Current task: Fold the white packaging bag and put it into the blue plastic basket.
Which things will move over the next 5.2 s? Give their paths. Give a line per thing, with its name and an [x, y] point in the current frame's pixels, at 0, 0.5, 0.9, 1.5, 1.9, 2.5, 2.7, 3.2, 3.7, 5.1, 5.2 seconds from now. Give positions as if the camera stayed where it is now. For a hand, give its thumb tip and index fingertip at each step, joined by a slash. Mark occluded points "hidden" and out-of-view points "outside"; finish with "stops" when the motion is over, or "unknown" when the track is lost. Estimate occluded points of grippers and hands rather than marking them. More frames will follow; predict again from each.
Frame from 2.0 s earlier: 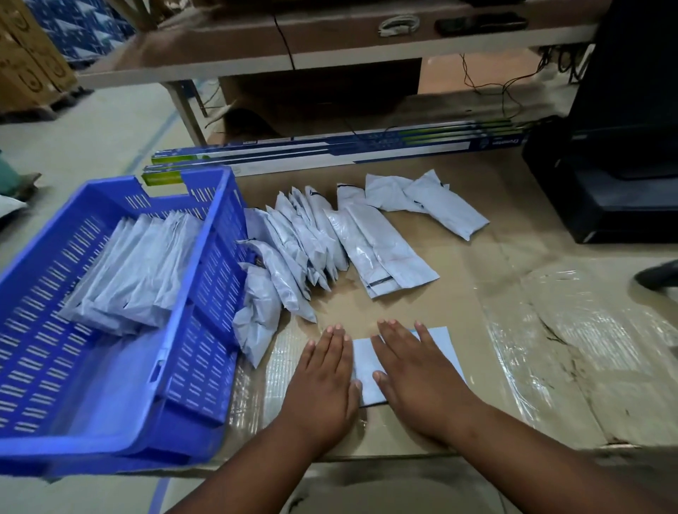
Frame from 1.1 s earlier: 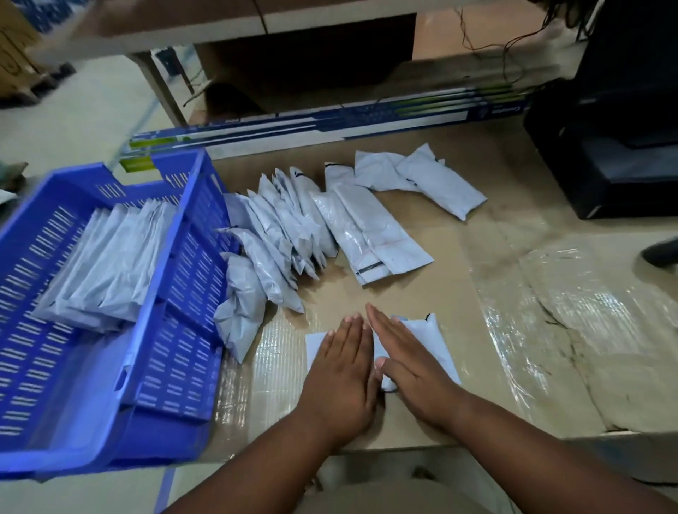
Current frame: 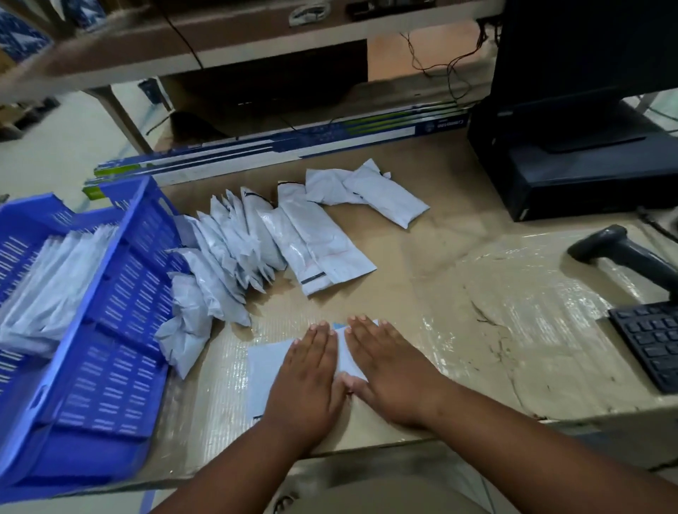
white packaging bag: [320, 369] [319, 368] [330, 363] [326, 365] [318, 365] [318, 364] [320, 362] [320, 363] [315, 369] [213, 332] [170, 312]
left hand: [340, 371]/[330, 335] [339, 383]/[345, 344] [323, 388]/[300, 345] [303, 382]/[289, 341] [304, 388]/[282, 348] [329, 411]/[319, 363] [330, 416]/[321, 364] [301, 415]/[281, 363] [300, 393]/[282, 350] [223, 293]/[208, 303] [174, 275]/[155, 288]
right hand: [346, 369]/[351, 326] [350, 373]/[340, 331] [347, 388]/[354, 332] [347, 366]/[348, 325] [326, 391]/[328, 335] [350, 403]/[341, 352] [349, 408]/[341, 358] [312, 406]/[302, 371] [328, 380]/[325, 334] [257, 342]/[245, 316] [210, 324]/[195, 286]

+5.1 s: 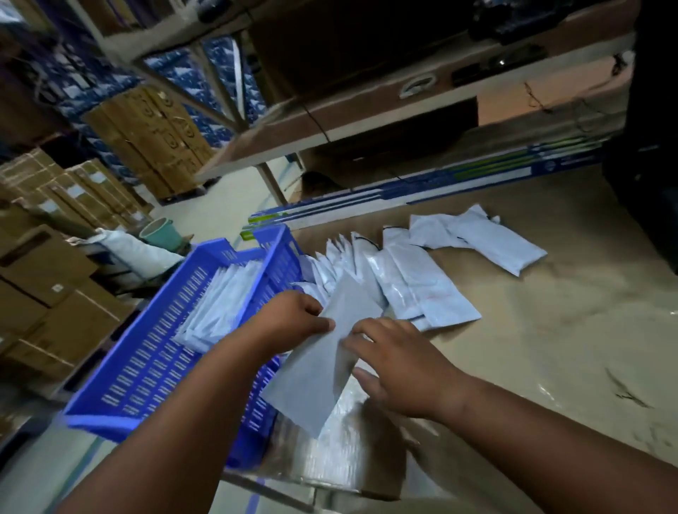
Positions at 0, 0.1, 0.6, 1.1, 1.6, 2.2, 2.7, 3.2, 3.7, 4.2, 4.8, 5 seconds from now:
white packaging bag: [321, 355] [291, 333] [191, 295] [247, 304] [274, 305] [262, 320] [236, 305] stops
white packaging bag: [432, 284] [432, 284] [432, 284] [432, 284] [432, 284] [432, 284] [432, 284] [432, 284] [426, 279] [516, 334] [585, 403] [581, 404]
left hand: [332, 323]/[319, 330] [298, 304]/[284, 313] [198, 266]/[188, 272] [249, 283]/[242, 286] [288, 322]/[298, 298] [269, 324]/[276, 302] [249, 276]/[251, 277] [356, 299]/[349, 294] [387, 321]/[384, 319] [384, 316]/[388, 313] [524, 387]/[536, 350] [526, 405]/[536, 362]
right hand: [355, 370]/[347, 346] [320, 347]/[311, 315] [208, 297]/[199, 263] [250, 279]/[261, 263] [233, 294]/[250, 275] [240, 298]/[253, 279] [254, 283]/[265, 266] [392, 296]/[401, 285] [437, 317]/[441, 315] [543, 323]/[531, 324] [676, 440]/[674, 447] outside

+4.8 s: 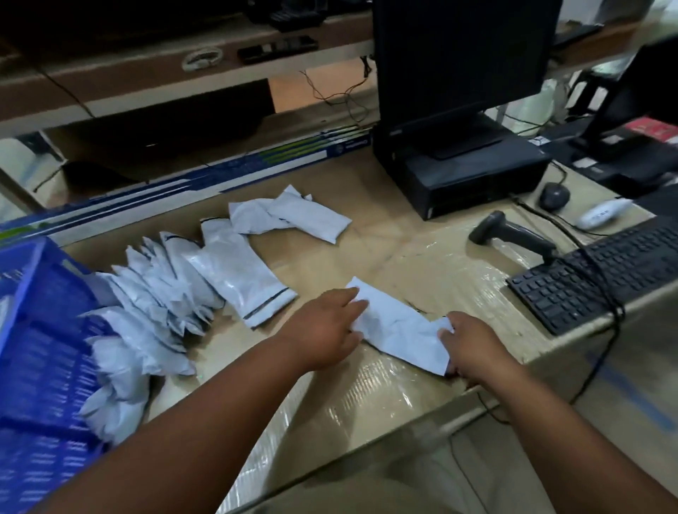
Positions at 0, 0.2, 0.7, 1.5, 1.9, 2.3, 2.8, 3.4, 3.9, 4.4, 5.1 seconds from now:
white packaging bag: [397, 326] [396, 329] [302, 368] [276, 378] [297, 367] [298, 365] [286, 366] [287, 371] [287, 377] [288, 371] [282, 376]
left hand: [359, 332]/[360, 299] [364, 345]/[363, 309] [257, 416]/[258, 379] [224, 403]/[209, 367] [249, 393]/[235, 359] [250, 394]/[236, 359] [287, 380]/[277, 339] [289, 373]/[274, 339] [330, 371]/[317, 335] [315, 418]/[301, 358] [266, 435]/[252, 370]
right hand: [445, 328]/[445, 333] [446, 325]/[451, 334] [352, 333]/[364, 340] [306, 340]/[310, 313] [259, 393]/[253, 360] [259, 395]/[247, 356] [279, 376]/[269, 339] [300, 345]/[294, 324] [319, 371]/[322, 329] [318, 405]/[317, 351] [286, 430]/[280, 358]

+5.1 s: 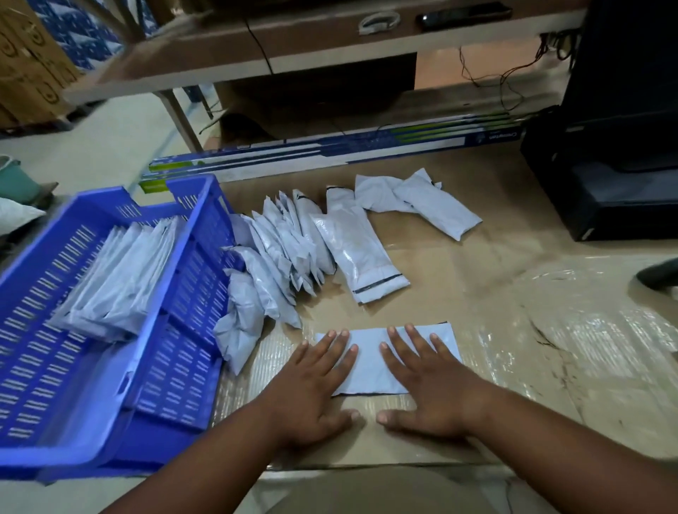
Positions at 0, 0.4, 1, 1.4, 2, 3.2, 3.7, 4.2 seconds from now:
white packaging bag: [383, 360] [371, 361] [380, 358] [407, 349] [412, 347] [358, 291] [84, 225] [128, 266]
left hand: [359, 411]/[356, 344] [346, 396]/[347, 345] [363, 376]/[361, 332] [310, 383]/[302, 339] [383, 359]/[376, 318] [352, 298]/[331, 293] [86, 205]/[73, 190] [133, 236]/[124, 218]
right hand: [381, 416]/[383, 342] [362, 380]/[369, 324] [361, 381]/[346, 333] [432, 362]/[441, 320] [427, 359]/[435, 314] [383, 346]/[398, 322] [140, 255]/[169, 248] [144, 254]/[165, 256]

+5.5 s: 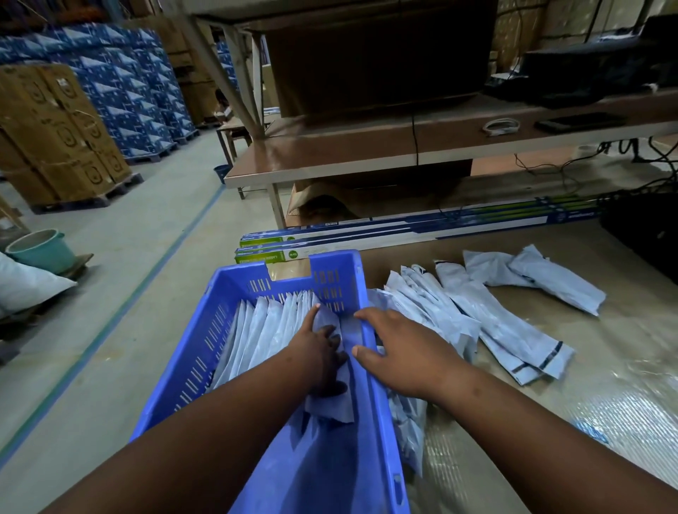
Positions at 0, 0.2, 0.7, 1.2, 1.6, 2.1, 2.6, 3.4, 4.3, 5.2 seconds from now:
white packaging bag: [331, 371] [329, 365] [327, 379] [354, 359] stops
white packaging bag: [509, 329] [509, 329] [509, 329] [509, 329] [509, 329] [528, 326] [676, 452] [622, 462] [613, 463] [604, 459]
left hand: [346, 385]/[340, 351] [343, 375]/[336, 342] [348, 377]/[338, 352] [392, 308]/[384, 311] [547, 353]/[514, 351] [557, 383]/[538, 396] [646, 451]/[611, 418] [564, 461]/[530, 417] [561, 465]/[531, 418] [597, 469]/[562, 416]
right hand: [353, 347]/[355, 311] [354, 347]/[355, 311] [352, 347]/[354, 310] [430, 338]/[423, 306] [547, 368]/[546, 348] [582, 367]/[565, 354] outside [589, 449]/[561, 413] [577, 462]/[550, 413] [618, 471]/[589, 417]

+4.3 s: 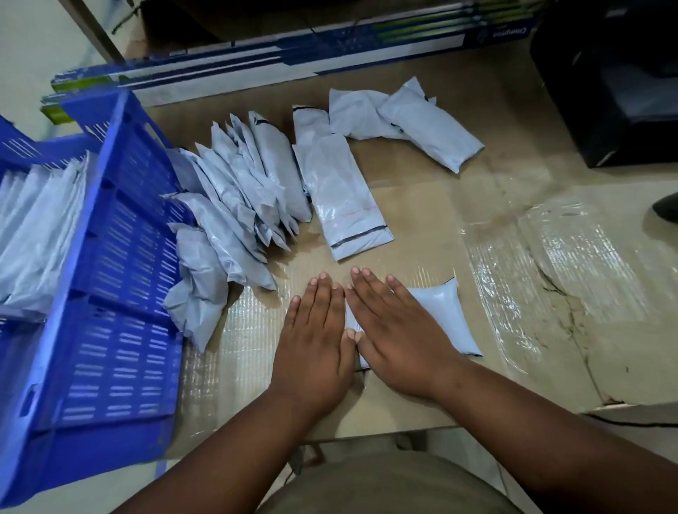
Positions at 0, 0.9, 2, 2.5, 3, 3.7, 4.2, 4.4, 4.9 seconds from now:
left hand: [343, 331]/[335, 289] [378, 332]/[366, 286] [417, 331]/[399, 286] [416, 373]/[403, 309] [400, 382]/[389, 312] [342, 382]/[317, 323] [381, 351]/[364, 305] [356, 354]/[338, 307] [379, 345]/[370, 303]
right hand: [359, 328]/[353, 284] [388, 335]/[387, 285] [424, 343]/[421, 286] [447, 386]/[431, 313] [400, 384]/[394, 317] [369, 377]/[353, 325] [394, 364]/[394, 304] [424, 365]/[432, 300] [393, 354]/[383, 302]

